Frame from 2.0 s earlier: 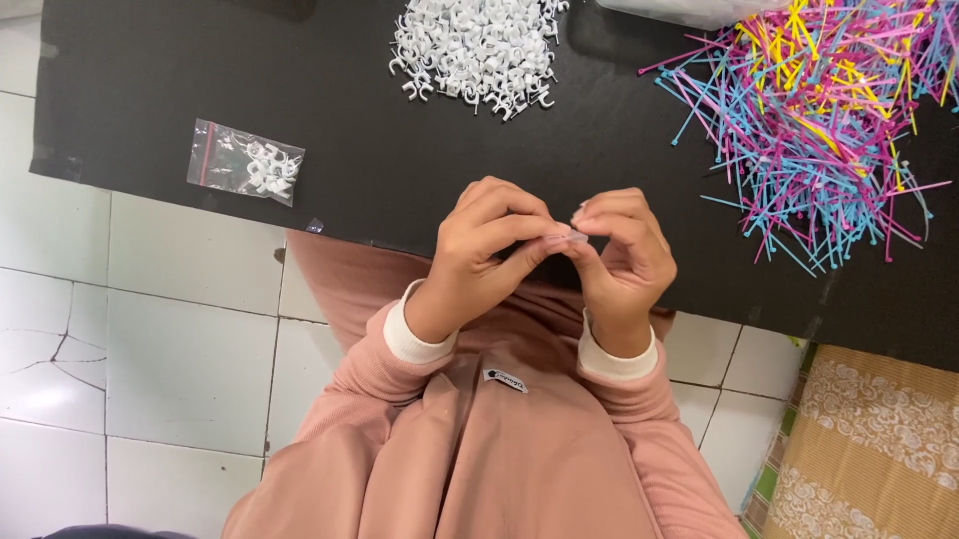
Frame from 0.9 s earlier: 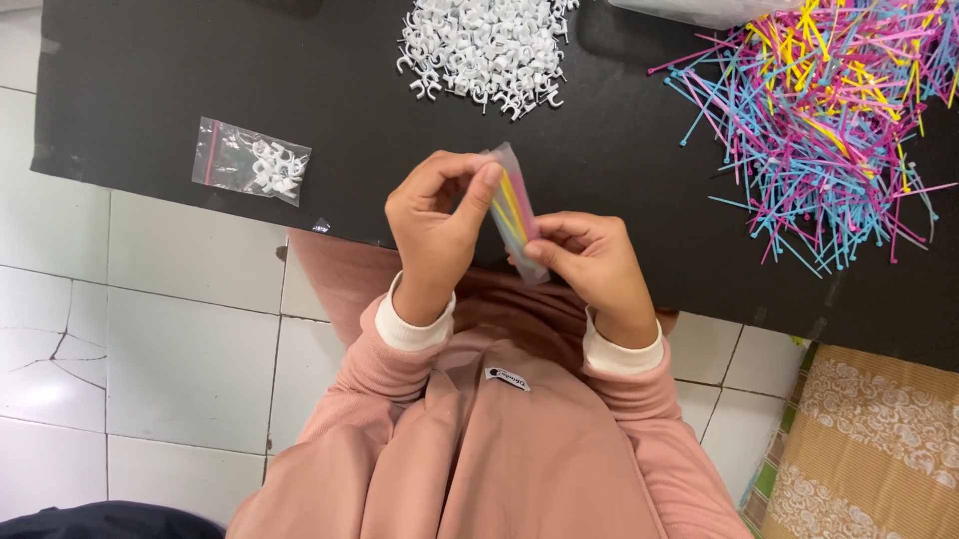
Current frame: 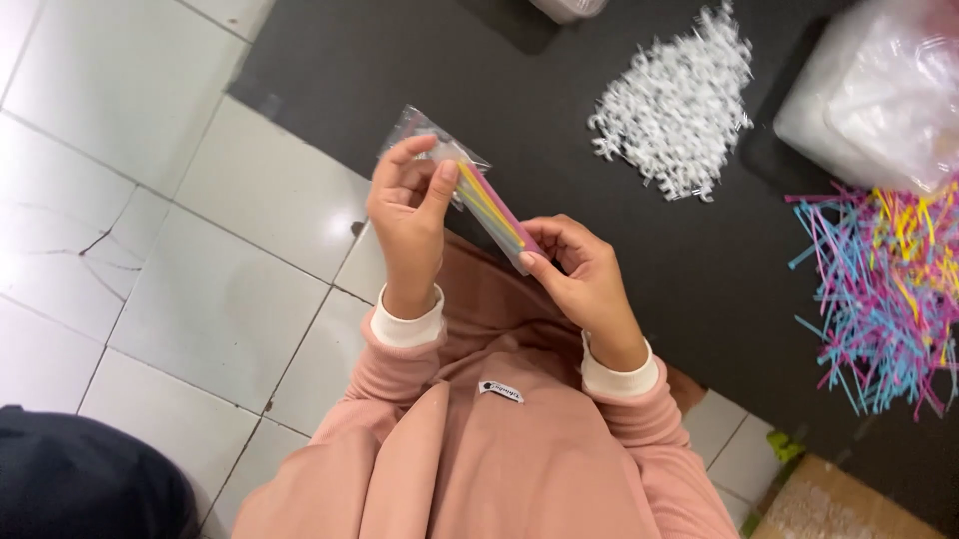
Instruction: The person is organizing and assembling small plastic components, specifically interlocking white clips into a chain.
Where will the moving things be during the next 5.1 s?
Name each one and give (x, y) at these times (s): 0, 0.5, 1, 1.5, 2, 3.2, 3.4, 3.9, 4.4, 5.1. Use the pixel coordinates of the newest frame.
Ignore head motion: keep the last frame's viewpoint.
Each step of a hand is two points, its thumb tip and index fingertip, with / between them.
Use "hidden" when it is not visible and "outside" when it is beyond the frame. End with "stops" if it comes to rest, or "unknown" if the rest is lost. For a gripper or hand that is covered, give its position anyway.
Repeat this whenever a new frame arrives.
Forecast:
clear bag of colored cable ties: (485, 207) (326, 94) (308, 76) (320, 65) (320, 65) (320, 65) (320, 65) (323, 51) (315, 37) (306, 59)
left hand: (450, 159)/(433, 139) (254, 55)/(257, 47) (252, 45)/(245, 28) (317, 87)/(315, 75) (641, 181)/(645, 164) (716, 138)/(720, 125) (663, 126)/(661, 110) (290, 110)/(259, 78) (273, 80)/(238, 46) (253, 57)/(269, 30)
right hand: (514, 257)/(513, 228) (365, 128)/(354, 116) (342, 104)/(335, 92) (424, 109)/(424, 93) (684, 152)/(690, 147) (737, 148)/(738, 147) (682, 143)/(682, 141) (327, 118)/(330, 77) (321, 59)/(320, 55) (310, 96)/(312, 63)

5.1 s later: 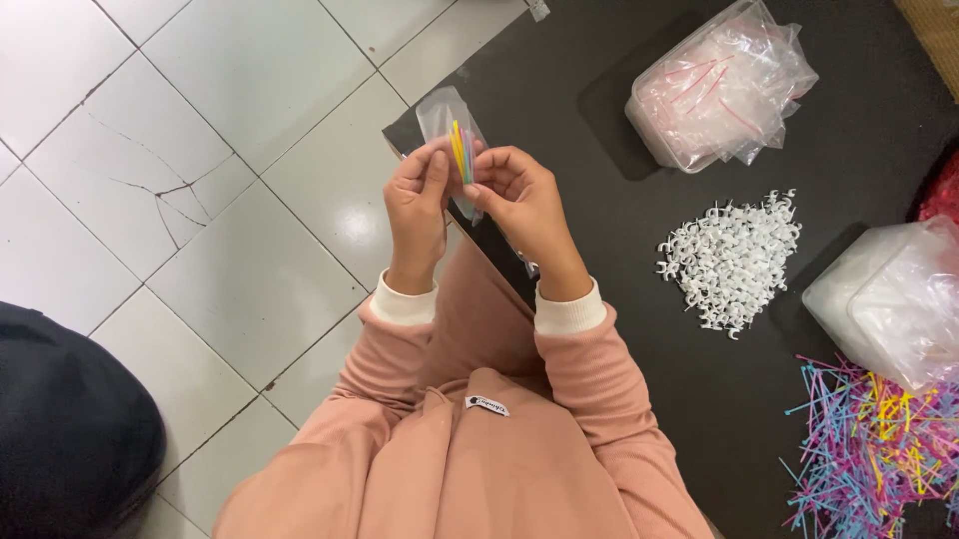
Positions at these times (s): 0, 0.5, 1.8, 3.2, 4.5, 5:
clear bag of colored cable ties: (456, 147) (489, 128) (501, 139) (487, 134) (438, 142) (441, 145)
left hand: (440, 156)/(455, 137) (451, 164)/(445, 134) (464, 183)/(444, 150) (481, 196)/(463, 160) (448, 160)/(393, 118) (443, 160)/(420, 139)
right hand: (464, 189)/(474, 166) (476, 177)/(488, 160) (486, 180)/(494, 174) (487, 183)/(491, 180) (479, 165)/(473, 158) (485, 156)/(474, 151)

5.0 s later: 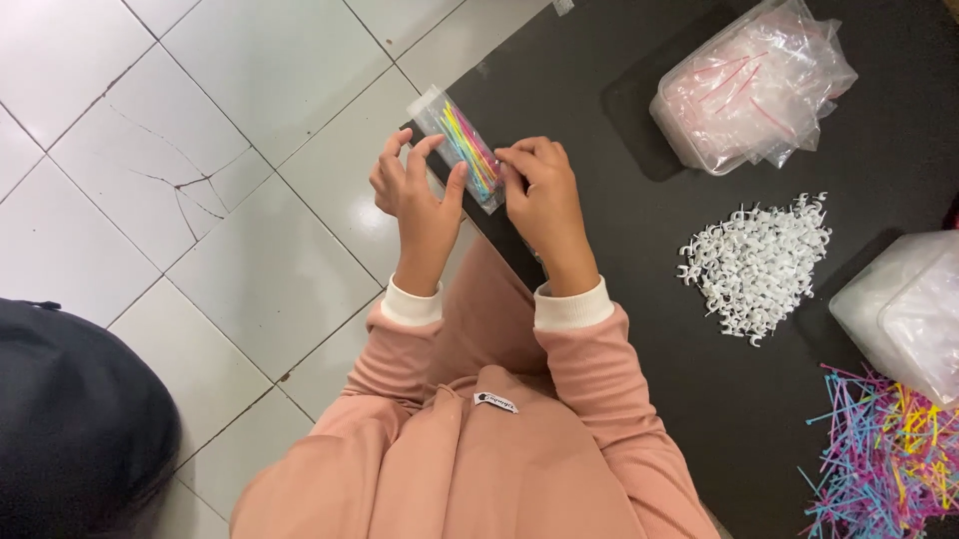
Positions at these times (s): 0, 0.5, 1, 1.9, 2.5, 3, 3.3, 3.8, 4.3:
white cable clip: hidden hidden hidden hidden hidden (771, 348) (781, 348) (778, 377) (700, 367)
left hand: (464, 163)/(441, 142) (488, 230)/(485, 214) (525, 291)/(529, 268) (700, 338)/(722, 324) (758, 326)/(779, 330) (738, 364)/(785, 340) (752, 357)/(787, 342) (766, 375)/(766, 369) (703, 361)/(701, 360)
right hand: (507, 161)/(496, 155) (544, 231)/(547, 210) (547, 277)/(542, 260) (792, 366)/(793, 359) (773, 360)/(794, 353) (771, 358)/(778, 357) (783, 359)/(787, 355) (791, 381)/(795, 381) (711, 374)/(712, 373)

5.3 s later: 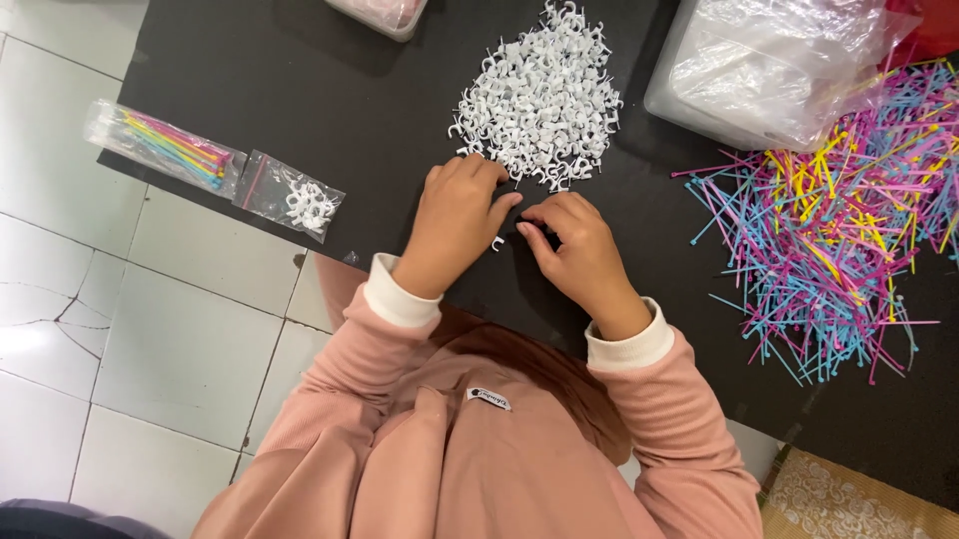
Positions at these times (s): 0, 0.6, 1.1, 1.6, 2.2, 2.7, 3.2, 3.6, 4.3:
white cable clip: hidden (526, 186) (522, 231) (507, 248) stops
white cable clip: hidden hidden hidden hidden hidden (563, 186) (567, 183) (563, 190) (528, 249)
left hand: (515, 200)/(502, 182) (519, 194)/(505, 197) (514, 240)/(508, 221) (495, 255)/(495, 242) (497, 255)/(497, 239) (544, 210)/(547, 185) (561, 195)/(550, 188) (566, 181)/(552, 183) (509, 264)/(508, 233)
right hand: (521, 225)/(522, 220) (545, 207)/(547, 185) (530, 236)/(526, 221) (514, 255)/(514, 241) (514, 257)/(514, 240) (580, 195)/(577, 188) (575, 192)/(574, 192) (569, 199)/(573, 187) (537, 255)/(534, 241)

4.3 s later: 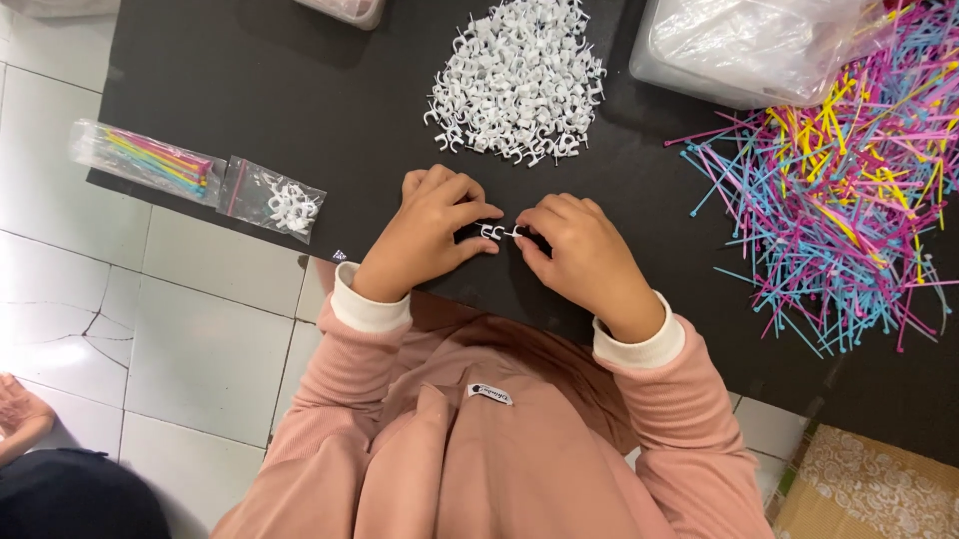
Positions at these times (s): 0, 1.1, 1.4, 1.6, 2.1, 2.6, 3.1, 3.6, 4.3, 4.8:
white cable clip: hidden hidden hidden hidden hidden (535, 155) (535, 159) (539, 168) (536, 230) (530, 260)
left hand: (496, 250)/(492, 218) (496, 254)/(494, 217) (508, 205)/(508, 179) (516, 175)/(519, 159) (529, 154)/(516, 156) (528, 162)/(526, 155) (529, 159)/(519, 156) (536, 168)/(528, 162) (535, 228)/(527, 219) (536, 268)/(527, 265)
right hand: (523, 238)/(519, 224) (510, 248)/(507, 226) (537, 196)/(534, 180) (539, 176)/(536, 162) (542, 169)/(537, 163) (541, 173)/(539, 170) (542, 169)/(544, 164) (546, 165)/(548, 173) (541, 228)/(543, 240) (533, 252)/(527, 256)

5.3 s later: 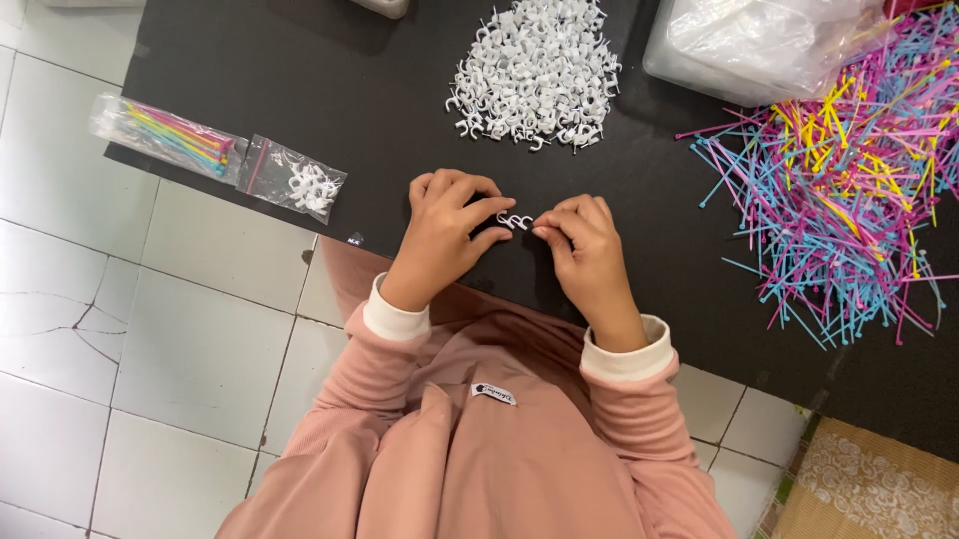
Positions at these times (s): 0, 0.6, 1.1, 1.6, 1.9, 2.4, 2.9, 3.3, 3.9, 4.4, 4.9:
white cable clip: hidden hidden hidden hidden hidden (550, 130) (563, 174) (554, 229) (549, 236) (534, 236) (547, 242)
left hand: (509, 229)/(507, 207) (509, 227)/(508, 213) (510, 233)/(507, 220) (519, 215)/(519, 189) (531, 159)/(528, 141) (551, 133)/(538, 134) (553, 186)/(560, 182) (532, 239)/(530, 220) (525, 244)/(525, 221) stops
right hand: (538, 222)/(540, 224) (525, 230)/(537, 206) (526, 233)/(528, 222) (543, 219)/(538, 205) (554, 166)/(547, 154) (552, 145)/(550, 131) (555, 183)/(564, 169) (558, 223)/(552, 219) (548, 235)/(546, 218) (532, 237)/(534, 223) (530, 242)/(533, 222)

